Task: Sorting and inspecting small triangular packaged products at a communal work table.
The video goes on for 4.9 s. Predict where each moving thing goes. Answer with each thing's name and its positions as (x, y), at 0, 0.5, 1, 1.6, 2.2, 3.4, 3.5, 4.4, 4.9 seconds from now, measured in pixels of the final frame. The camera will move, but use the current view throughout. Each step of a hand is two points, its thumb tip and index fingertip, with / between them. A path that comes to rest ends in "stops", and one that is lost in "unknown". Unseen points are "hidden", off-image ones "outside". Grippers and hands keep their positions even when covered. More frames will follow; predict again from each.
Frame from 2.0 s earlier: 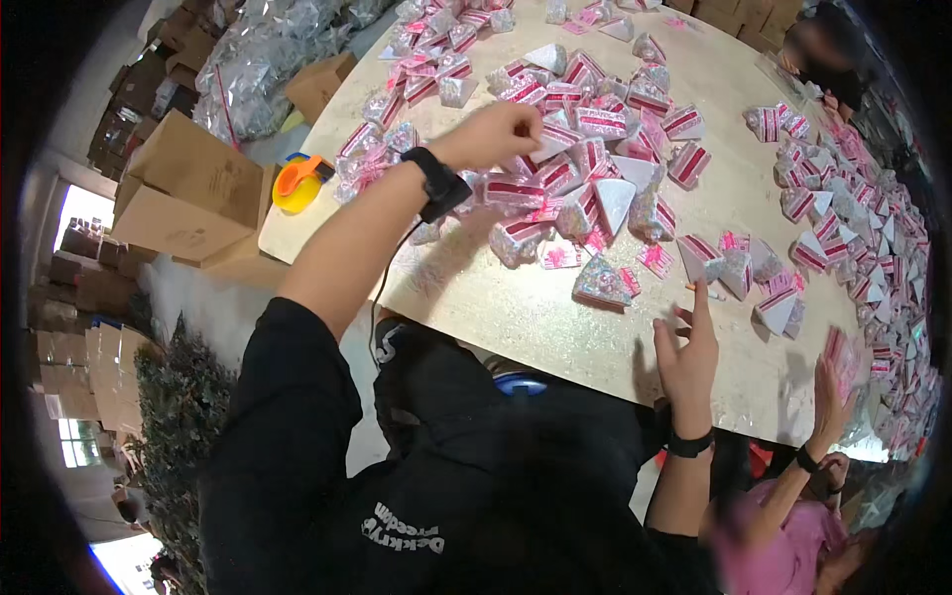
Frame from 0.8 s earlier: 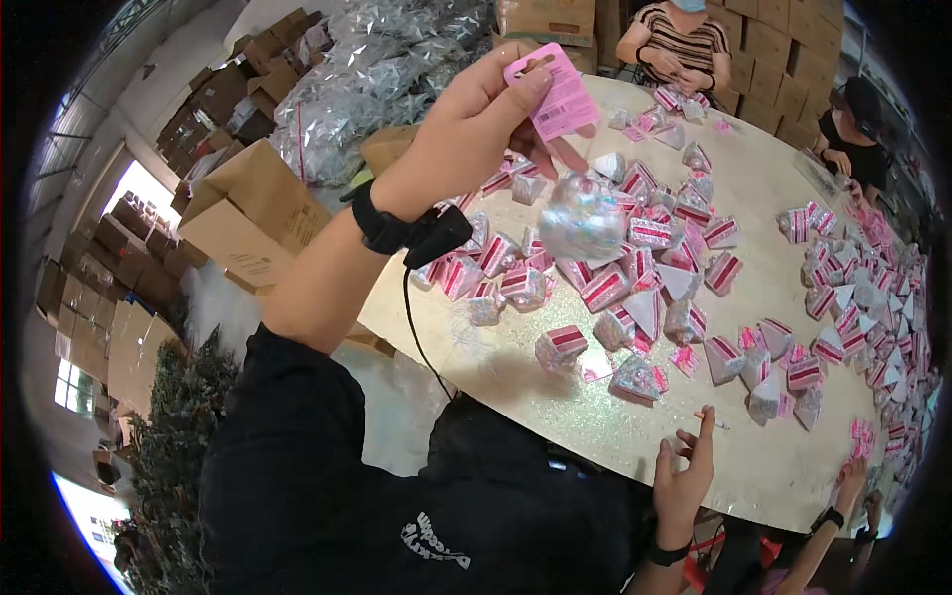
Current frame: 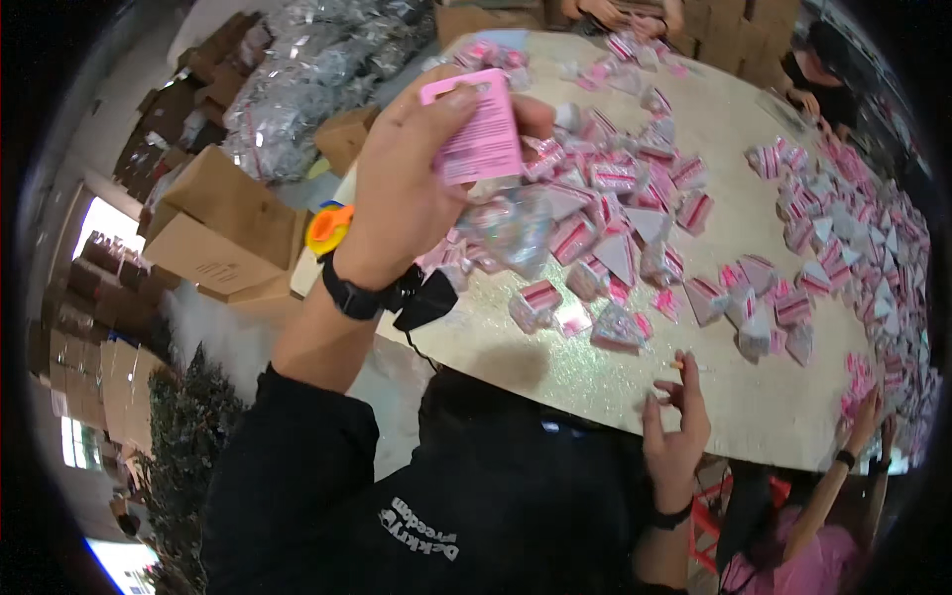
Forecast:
bunch of glittery cake-slice ornaments with pink tags: (509, 228) (557, 367) (553, 388) (507, 378) (460, 367) (488, 420) (491, 422) (487, 393) (493, 395)
glittery cake-slice ornament: (617, 327) (617, 327) (617, 327) (617, 327) (565, 363) hidden hidden hidden hidden
glittery cake-slice ornament: (662, 265) (662, 265) (662, 265) (662, 265) (662, 265) (662, 265) (662, 265) (662, 265) (609, 318)
left hand: (455, 87)/(500, 82) (566, 307)/(579, 319) (583, 344)/(576, 356) (528, 356)/(528, 365) (546, 423)/(537, 370) (463, 377)/(492, 397) (464, 376)/(493, 394) (533, 411)/(553, 400) (522, 404)/(533, 407)
right hand: (652, 400)/(688, 353) (655, 381)/(686, 340) outside/(750, 593) (670, 333)/(672, 295) (568, 408)/(552, 388) (578, 329)/(591, 311) (579, 329)/(592, 314) (660, 316)/(683, 301) (642, 314)/(667, 277)

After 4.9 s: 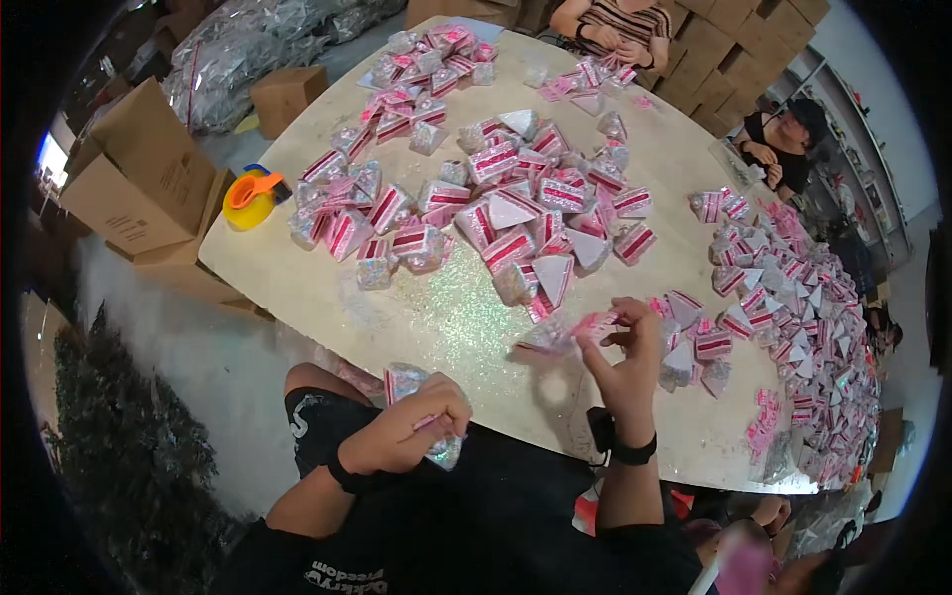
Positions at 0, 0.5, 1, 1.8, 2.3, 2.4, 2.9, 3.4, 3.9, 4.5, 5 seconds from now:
bunch of glittery cake-slice ornaments with pink tags: (424, 412) (460, 382) (472, 409) (512, 428) (530, 424) (524, 404) (425, 334) (344, 359) (357, 391) (448, 394) (459, 366)
glittery cake-slice ornament: (515, 283) (515, 283) (515, 283) (515, 283) (515, 283) (515, 283) (515, 283) (515, 283) (515, 283) (461, 455) hidden
left hand: (455, 425)/(467, 428) (488, 422)/(518, 363) (522, 408)/(545, 352) (565, 429)/(590, 386) (563, 384)/(577, 361) (543, 343)/(560, 323) (340, 235)/(380, 205) (258, 303)/(285, 268) (329, 331)/(346, 325) (502, 409)/(512, 367) (475, 357)/(503, 335)
right hand: (582, 342)/(613, 311) (485, 430)/(500, 384) (498, 435)/(514, 374) (531, 442)/(560, 398) (542, 428)/(584, 381) (560, 411)/(595, 375) (531, 343)/(560, 325) (538, 320)/(573, 309) (560, 318)/(570, 305) (513, 400)/(513, 388) (560, 258)/(568, 245)

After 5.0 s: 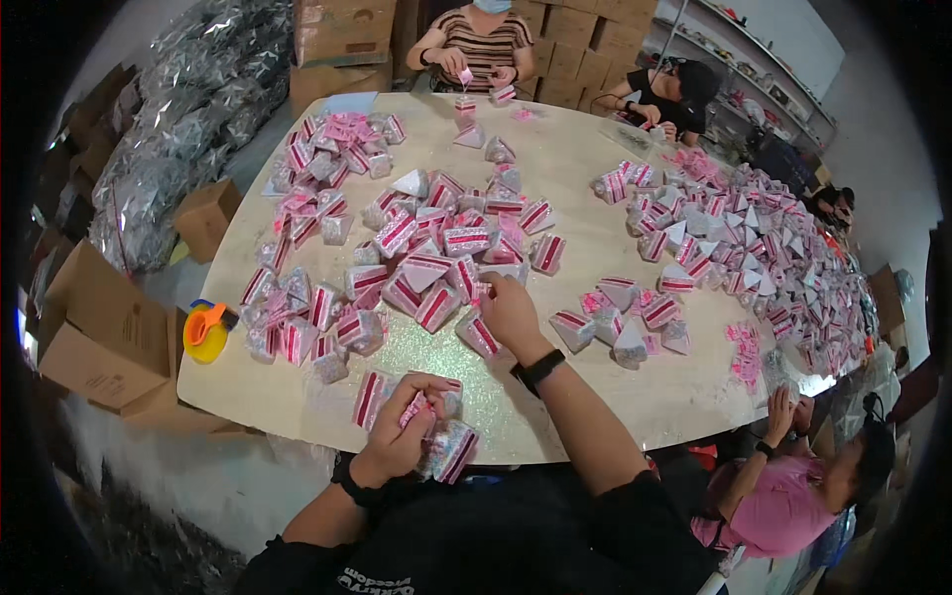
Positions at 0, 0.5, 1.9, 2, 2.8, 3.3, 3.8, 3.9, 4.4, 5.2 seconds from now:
bunch of glittery cake-slice ornaments with pink tags: (419, 424) (401, 432) (477, 461) (476, 460) (494, 464) (486, 454) (475, 420) (468, 410) (466, 411) (458, 412)
glittery cake-slice ornament: (478, 333) (472, 354) hidden hidden hidden hidden hidden hidden hidden hidden
left hand: (430, 412)/(445, 386) (410, 412)/(416, 416) (493, 449)/(497, 389) (503, 443)/(502, 385) (530, 433)/(537, 398) (515, 422)/(520, 393) (485, 397)/(497, 399) (475, 386)/(488, 390) (456, 385)/(464, 387) (450, 386)/(454, 387)
right hand: (480, 296)/(485, 281) (489, 310)/(497, 306) (494, 460)/(475, 424) (498, 464)/(476, 419) (508, 457)/(508, 414) (492, 457)/(492, 410) (619, 578)/(659, 485) (689, 594)/(693, 507) (761, 594)/(788, 521) (604, 546)/(623, 531)

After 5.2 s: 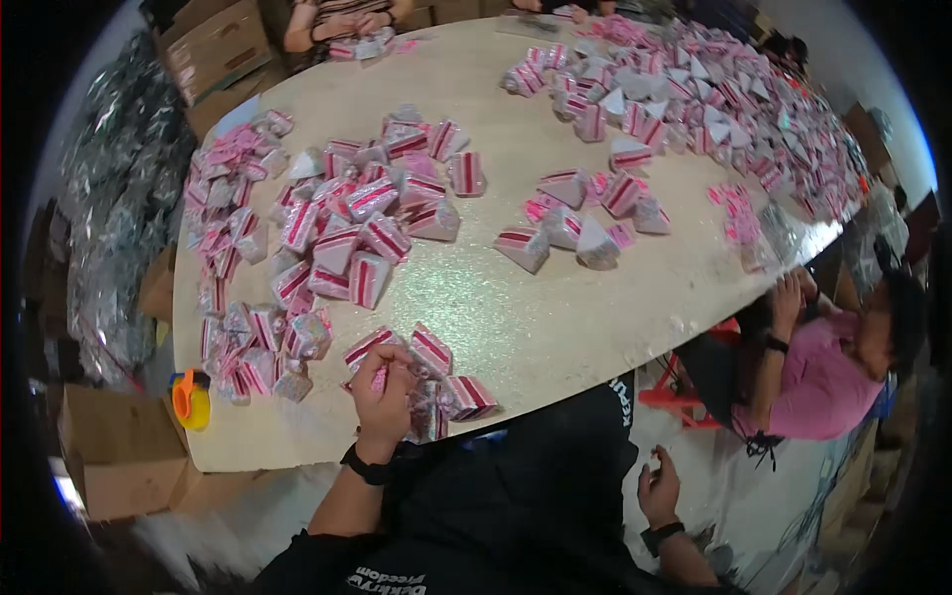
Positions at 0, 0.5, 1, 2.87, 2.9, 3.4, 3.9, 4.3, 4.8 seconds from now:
bunch of glittery cake-slice ornaments with pink tags: (419, 387) (397, 392) (357, 421) (352, 521) (352, 523) (340, 511) (314, 500) (319, 474) (391, 408)
thin clear tie string: hidden hidden hidden (299, 407) (305, 409) (311, 411) (273, 436) (306, 455) (414, 376)
left hand: (401, 362)/(406, 362) (376, 368)/(381, 364) (312, 412)/(346, 393) (327, 506)/(337, 505) (327, 507)/(336, 505) (315, 493)/(325, 495) (296, 485)/(291, 474) (311, 457)/(310, 435) (381, 362)/(400, 362)
right hand: (644, 468)/(661, 446) (635, 465)/(634, 466) (634, 441)/(635, 433) (339, 455)/(328, 439) (339, 454)/(330, 440) (348, 455)/(349, 452) (274, 431)/(277, 423) (317, 460)/(306, 446) (424, 383)/(423, 370)

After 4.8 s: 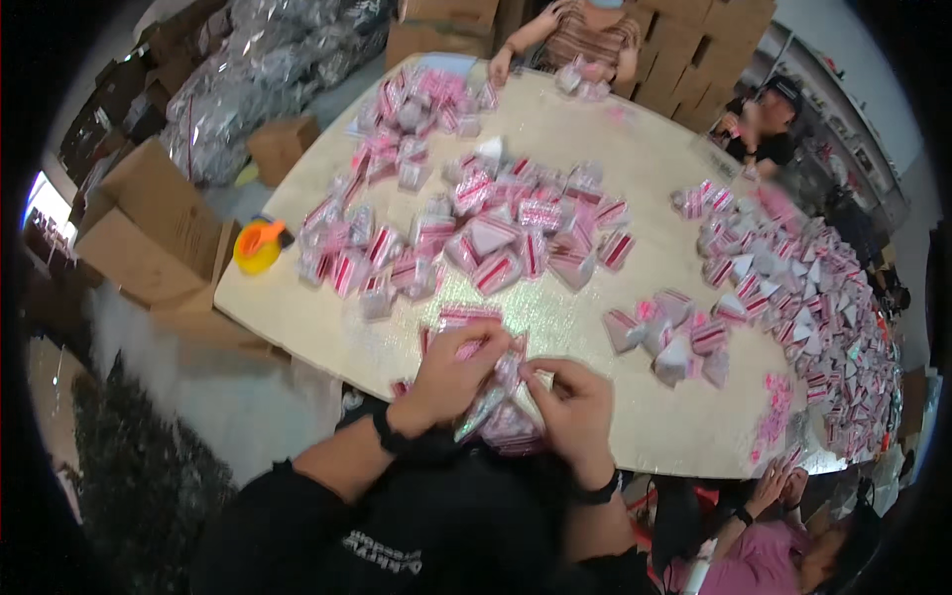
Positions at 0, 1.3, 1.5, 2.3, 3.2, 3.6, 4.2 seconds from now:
bunch of glittery cake-slice ornaments with pink tags: (480, 378) (492, 382) (502, 394) (508, 406) (512, 403) (513, 399) (522, 394)
thin clear tie string: (521, 366) (549, 377) (561, 374) (570, 386) (570, 387) (565, 394) (571, 403)
left hand: (503, 339)/(512, 349) (534, 357)/(531, 361) (542, 370)/(545, 376) (553, 384)/(554, 392) (556, 390)/(561, 387) (558, 400)/(566, 394) (558, 407)/(565, 397)
right hand: (523, 376)/(528, 366) (566, 385)/(570, 376) (569, 384)/(573, 376) (573, 395)/(580, 382) (566, 411)/(579, 387) (566, 410)/(570, 395) (575, 410)/(572, 410)

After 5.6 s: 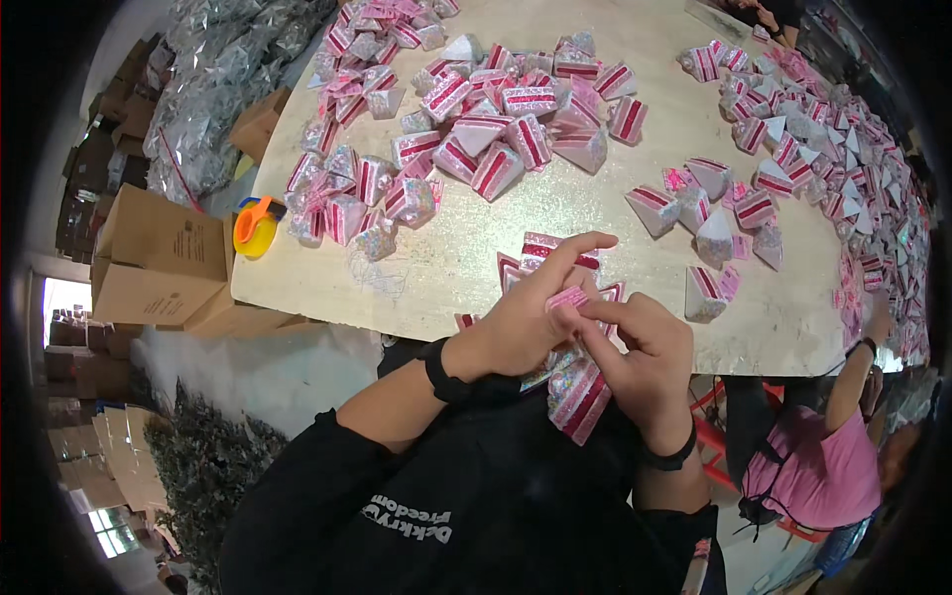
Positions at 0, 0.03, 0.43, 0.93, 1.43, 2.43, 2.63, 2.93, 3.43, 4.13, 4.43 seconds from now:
bunch of glittery cake-slice ornaments with pink tags: (558, 330) (559, 330) (551, 334) (549, 324) (552, 332) (548, 269) (556, 272) (559, 272) (550, 265) (541, 265) (546, 275)
left hand: (577, 320)/(608, 242) (580, 331)/(609, 243) (586, 442)/(621, 257) (582, 438)/(629, 270) (572, 344)/(583, 327) (561, 251)/(560, 244) (561, 241)/(560, 232) (566, 246)/(565, 238) (549, 232)/(552, 220) (586, 238)/(586, 233) (583, 238)/(579, 233)
right hand: (584, 326)/(590, 315) (584, 329)/(590, 317) (590, 352)/(605, 321) (597, 363)/(596, 346) (594, 361)/(590, 351) (583, 263)/(586, 241) (584, 253)/(587, 245) (580, 246)/(584, 235) (573, 240)/(576, 236) (592, 232)/(594, 205) (642, 245)/(638, 218)

